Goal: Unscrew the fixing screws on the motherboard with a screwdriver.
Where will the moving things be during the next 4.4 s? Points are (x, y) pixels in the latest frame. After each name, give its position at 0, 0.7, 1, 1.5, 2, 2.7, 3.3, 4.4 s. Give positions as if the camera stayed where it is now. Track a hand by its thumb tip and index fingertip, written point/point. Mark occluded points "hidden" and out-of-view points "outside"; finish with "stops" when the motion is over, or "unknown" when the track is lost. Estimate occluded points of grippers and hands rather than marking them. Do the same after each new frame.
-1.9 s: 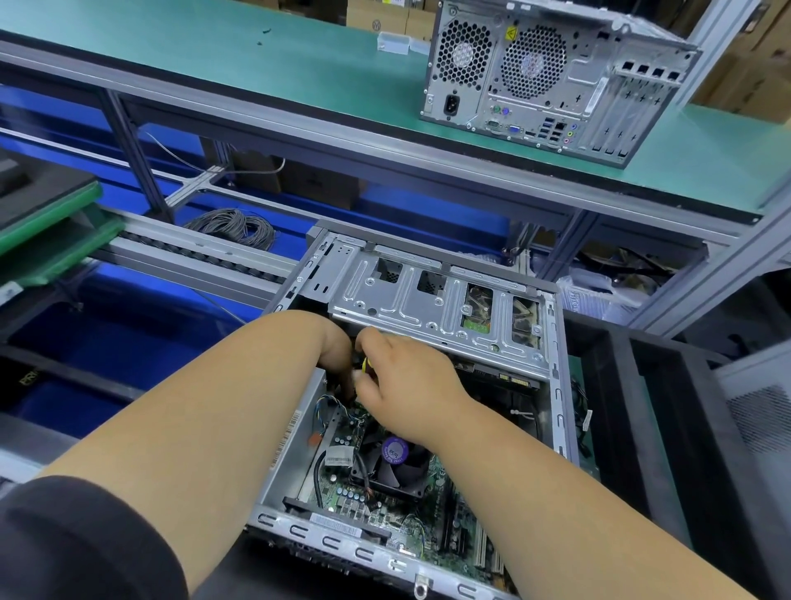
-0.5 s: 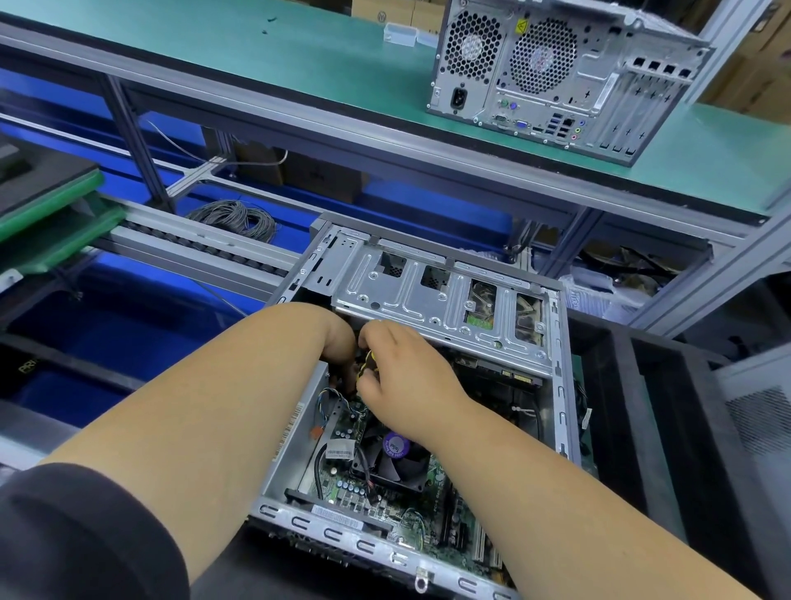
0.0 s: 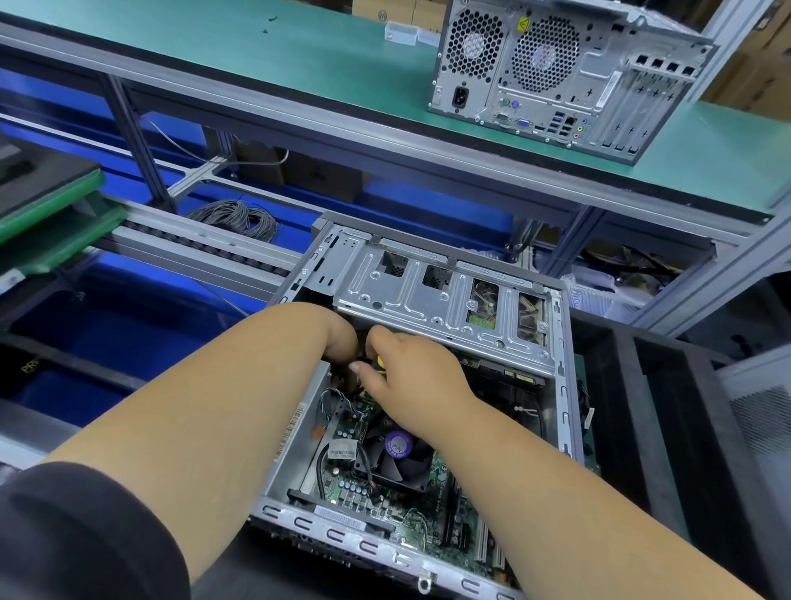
yellow and black screwdriver: (377, 365) (370, 363) (368, 362) (370, 373) (376, 367) (364, 378) (366, 370) (375, 358)
left hand: (342, 368)/(333, 378) (345, 375)/(335, 380) (344, 378)/(336, 381) (342, 378)/(334, 382) (344, 383)/(334, 387) (346, 373)/(338, 380) (353, 380)/(341, 385) (348, 381)/(346, 393)
right hand: (354, 362)/(374, 349) (354, 369)/(373, 352) (357, 372)/(370, 351) (360, 361)/(373, 348) (364, 368)/(372, 353) (354, 360)/(372, 348) (376, 370)/(361, 349) (382, 342)/(380, 331)

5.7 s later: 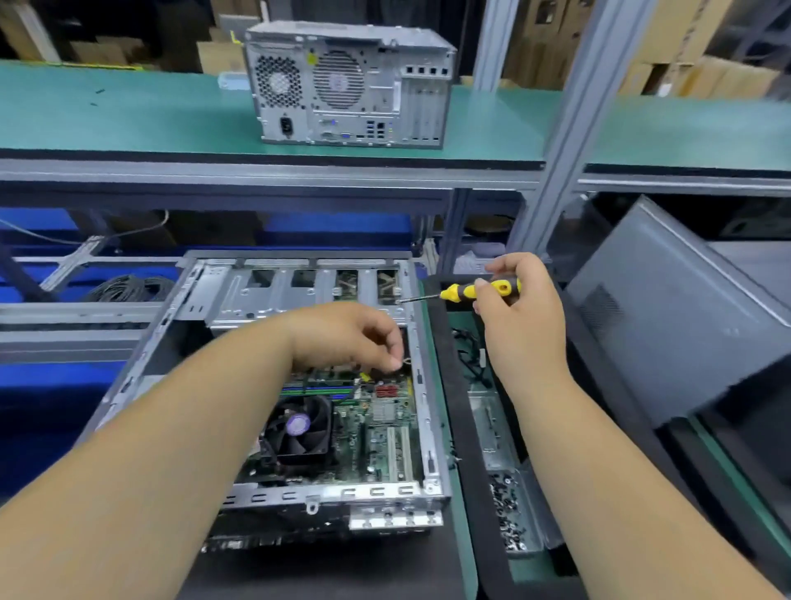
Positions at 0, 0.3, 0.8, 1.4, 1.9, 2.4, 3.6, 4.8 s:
yellow and black screwdriver: (462, 293) (559, 318) (569, 332) (441, 323) (401, 355) (400, 364) stops
left hand: (394, 370)/(396, 365) (520, 415)/(525, 415) (528, 399)/(542, 396) (382, 376)/(391, 378) (364, 410)/(373, 374) (377, 399)/(404, 379) (372, 407)/(406, 392) (404, 386)/(408, 384)
right hand: (483, 280)/(485, 269) (581, 308)/(588, 298) (580, 320)/(591, 310) (438, 310)/(443, 302) (392, 349)/(390, 337) (392, 356)/(391, 351) (390, 362)/(389, 352) (395, 367)/(387, 353)

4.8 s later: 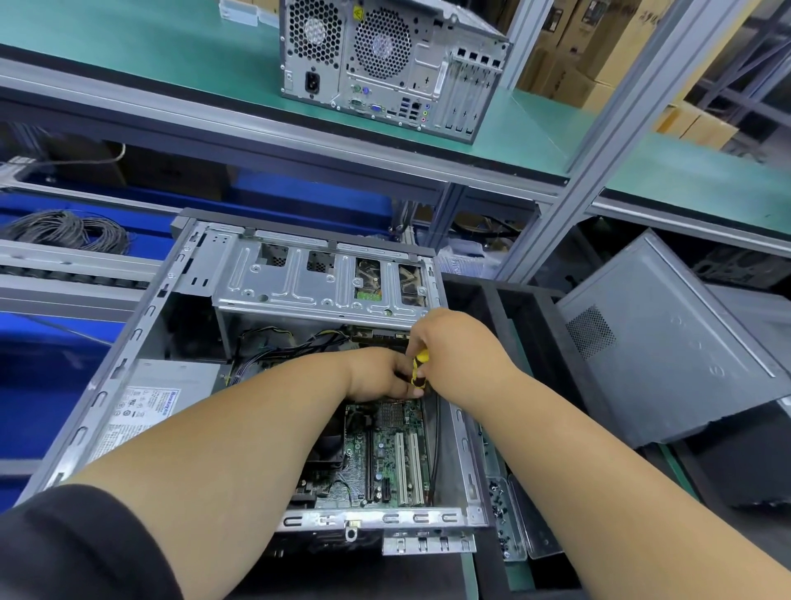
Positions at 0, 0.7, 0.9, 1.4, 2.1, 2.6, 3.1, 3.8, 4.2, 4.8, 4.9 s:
right hand: (420, 375)/(408, 357) (424, 355)/(405, 338) (408, 354)/(412, 339) (402, 359)/(410, 343) (423, 351)/(404, 343) (427, 353)/(412, 352) (418, 357)/(404, 342) (407, 359)/(410, 350) (428, 361)/(405, 352) (406, 358)/(414, 344) (406, 358)/(415, 346)

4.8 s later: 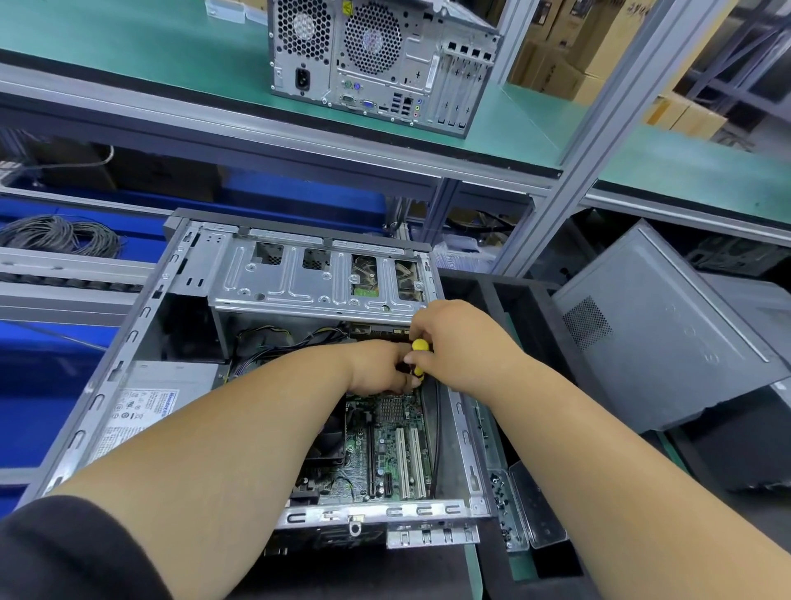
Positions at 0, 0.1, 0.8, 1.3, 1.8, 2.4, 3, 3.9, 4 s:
yellow and black screwdriver: (419, 366) (417, 366) (421, 365) (414, 366) (413, 372) (412, 378) (412, 372) (507, 335) (522, 336)
left hand: (414, 384)/(415, 378) (415, 387)/(414, 377) (412, 382)/(413, 385) (413, 385)/(410, 375) (400, 385)/(397, 388) (394, 395)/(398, 395) (396, 396)/(399, 389) (454, 336)/(447, 358) (480, 319)/(480, 344)
right hand: (405, 354)/(412, 340) (405, 354)/(414, 342) (434, 354)/(400, 348) (415, 351)/(407, 343) (405, 360)/(400, 353) (412, 360)/(397, 355) (408, 347)/(397, 343) (545, 309)/(528, 317) (551, 322)/(541, 329)

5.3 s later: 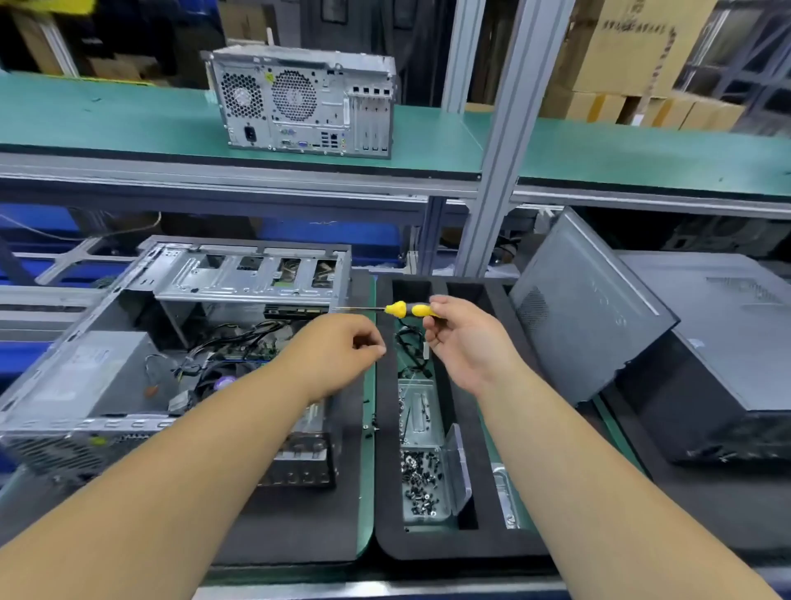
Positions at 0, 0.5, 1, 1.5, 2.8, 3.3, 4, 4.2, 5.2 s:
yellow and black screwdriver: (402, 309) (269, 316) (187, 341) (165, 359) (136, 394) (116, 396) (127, 387) (131, 385) (131, 383)
left hand: (382, 347)/(382, 353) (214, 347)/(214, 354) (175, 335)/(183, 334) (181, 348)/(172, 353) (165, 321)/(176, 330) (159, 319)/(164, 333) stops
right hand: (433, 306)/(428, 299) (299, 306)/(296, 305) (191, 319)/(193, 315) (165, 347)/(160, 337) (116, 391)/(138, 384) (117, 396)/(104, 384) (137, 387)/(115, 375) (117, 394)/(117, 381) (138, 378)/(117, 371)

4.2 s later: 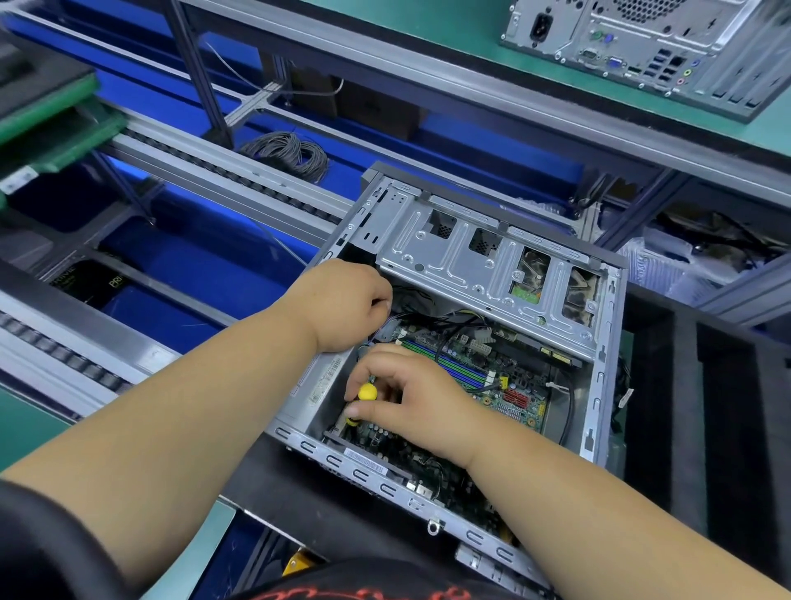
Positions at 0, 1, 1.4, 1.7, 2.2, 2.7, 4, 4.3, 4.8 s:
right hand: (345, 412)/(347, 394) (364, 391)/(347, 380) (352, 397)/(354, 381) (358, 396)/(357, 368) (348, 410)/(351, 373) (346, 409)/(350, 376) (371, 390)/(353, 371) (357, 391)/(353, 367) (351, 403)/(358, 383)

